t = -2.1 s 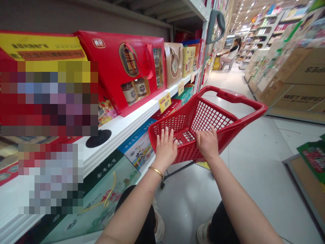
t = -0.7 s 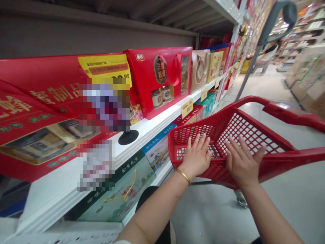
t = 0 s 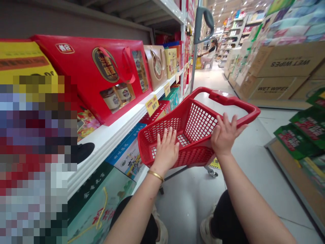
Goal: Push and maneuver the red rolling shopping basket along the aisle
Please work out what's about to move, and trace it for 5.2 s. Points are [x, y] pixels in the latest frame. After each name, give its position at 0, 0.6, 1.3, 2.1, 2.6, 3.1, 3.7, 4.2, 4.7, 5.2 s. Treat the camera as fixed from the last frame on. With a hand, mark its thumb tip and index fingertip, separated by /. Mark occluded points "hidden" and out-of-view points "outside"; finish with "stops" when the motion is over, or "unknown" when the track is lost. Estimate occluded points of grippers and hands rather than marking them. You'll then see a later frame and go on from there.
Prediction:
right hand: [214, 129]/[214, 117] [210, 129]/[210, 118] [199, 135]/[198, 124] [186, 144]/[182, 134] [184, 144]/[181, 134] [194, 138]/[193, 127] [205, 132]/[204, 122] [214, 129]/[214, 119] [210, 130]/[209, 120] [185, 142]/[181, 133]

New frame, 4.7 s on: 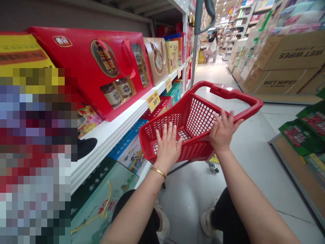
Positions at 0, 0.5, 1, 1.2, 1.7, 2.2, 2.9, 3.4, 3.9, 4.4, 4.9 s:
small crumpled wiping cloth: hidden hidden [191, 145] [190, 144] [189, 142] [187, 139] hidden hidden [188, 129] [180, 136] [177, 141]
left hand: [181, 139]/[176, 126] [177, 138]/[173, 123] [163, 141]/[160, 129] [163, 141]/[159, 128] [164, 141]/[160, 129] [164, 141]/[160, 129] [166, 141]/[160, 129] [166, 141]/[160, 129] [168, 140]/[162, 129] [167, 141]/[162, 129] [165, 142]/[159, 130]
right hand: [212, 125]/[211, 115] [187, 138]/[183, 128] [172, 144]/[167, 136] [183, 136]/[179, 127] [179, 139]/[177, 130] [185, 136]/[181, 126] [175, 143]/[167, 137] [183, 137]/[179, 129] [185, 130]/[190, 117] [179, 131]/[179, 123] [174, 138]/[172, 128]

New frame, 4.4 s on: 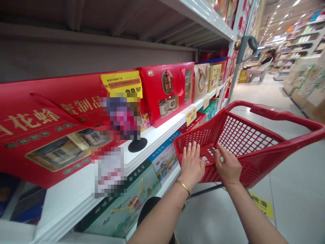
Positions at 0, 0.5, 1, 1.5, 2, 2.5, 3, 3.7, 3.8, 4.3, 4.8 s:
red rolling shopping basket: [235, 146] [236, 149] [235, 149] [241, 150] [241, 149] [241, 149] [239, 147] [235, 145] [236, 144] [235, 145] [248, 153]
small crumpled wiping cloth: [221, 157] [217, 162] [224, 162] [232, 162] hidden hidden hidden hidden hidden hidden hidden
right hand: [220, 152]/[222, 144] [213, 157]/[212, 147] [219, 164]/[215, 152] [222, 155]/[226, 143] [215, 159]/[215, 146] [207, 165]/[206, 154] [203, 166]/[203, 151] [214, 161]/[214, 150] [211, 160]/[210, 151] [220, 156]/[220, 146] [212, 164]/[212, 158]

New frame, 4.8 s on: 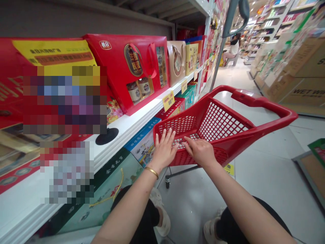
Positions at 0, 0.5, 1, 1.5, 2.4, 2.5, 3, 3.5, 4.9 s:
red rolling shopping basket: [213, 129] [213, 144] [209, 164] [213, 175] [215, 181] [216, 182] [218, 189] [209, 185] [206, 178]
left hand: [178, 144]/[176, 131] [177, 160]/[174, 146] [163, 176]/[160, 159] [160, 196]/[157, 174] [169, 226]/[161, 192] [169, 224]/[161, 190] [165, 216]/[154, 187] [172, 218]/[154, 185] [175, 221]/[160, 183]
right hand: [184, 143]/[185, 138] [185, 159]/[191, 164] [172, 177]/[174, 173] [172, 195]/[172, 188] [181, 214]/[176, 205] [182, 213]/[177, 204] [174, 223]/[160, 208] [176, 217]/[165, 203] [197, 196]/[194, 188]

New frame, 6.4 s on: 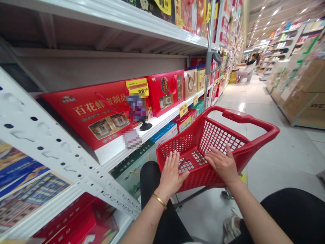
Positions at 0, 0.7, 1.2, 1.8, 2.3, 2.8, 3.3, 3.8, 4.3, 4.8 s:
small crumpled wiping cloth: hidden hidden hidden hidden hidden hidden hidden hidden [196, 164] [195, 170]
right hand: [207, 157]/[206, 156] [211, 152]/[213, 158] [209, 154]/[209, 157] [206, 156]/[203, 149] [216, 152]/[213, 147] [214, 155]/[211, 150] [206, 162]/[203, 152] [205, 160]/[203, 156] [208, 146]/[202, 140] [190, 162]/[191, 157]

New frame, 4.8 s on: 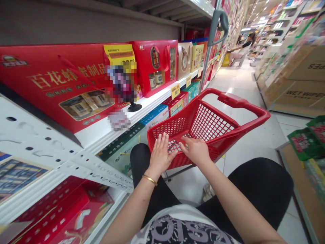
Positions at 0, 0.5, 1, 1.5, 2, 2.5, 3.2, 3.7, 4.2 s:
red rolling shopping basket: [199, 129] [200, 128] [201, 129] [200, 130] [202, 129] [194, 126] [192, 124] stops
small crumpled wiping cloth: [186, 150] [185, 155] [204, 153] [205, 147] [205, 141] hidden hidden hidden hidden
left hand: [177, 151]/[169, 134] [174, 147]/[170, 133] [175, 148]/[170, 135] [204, 146]/[202, 129] [195, 133]/[194, 120] [185, 131]/[180, 120] [197, 143]/[185, 127] stops
right hand: [181, 143]/[183, 138] [183, 149]/[177, 142] [203, 147]/[210, 139] [212, 143]/[225, 137] [203, 141]/[212, 131] [185, 141]/[183, 130] [191, 134]/[189, 127] [191, 136]/[187, 132] [194, 138]/[189, 134]

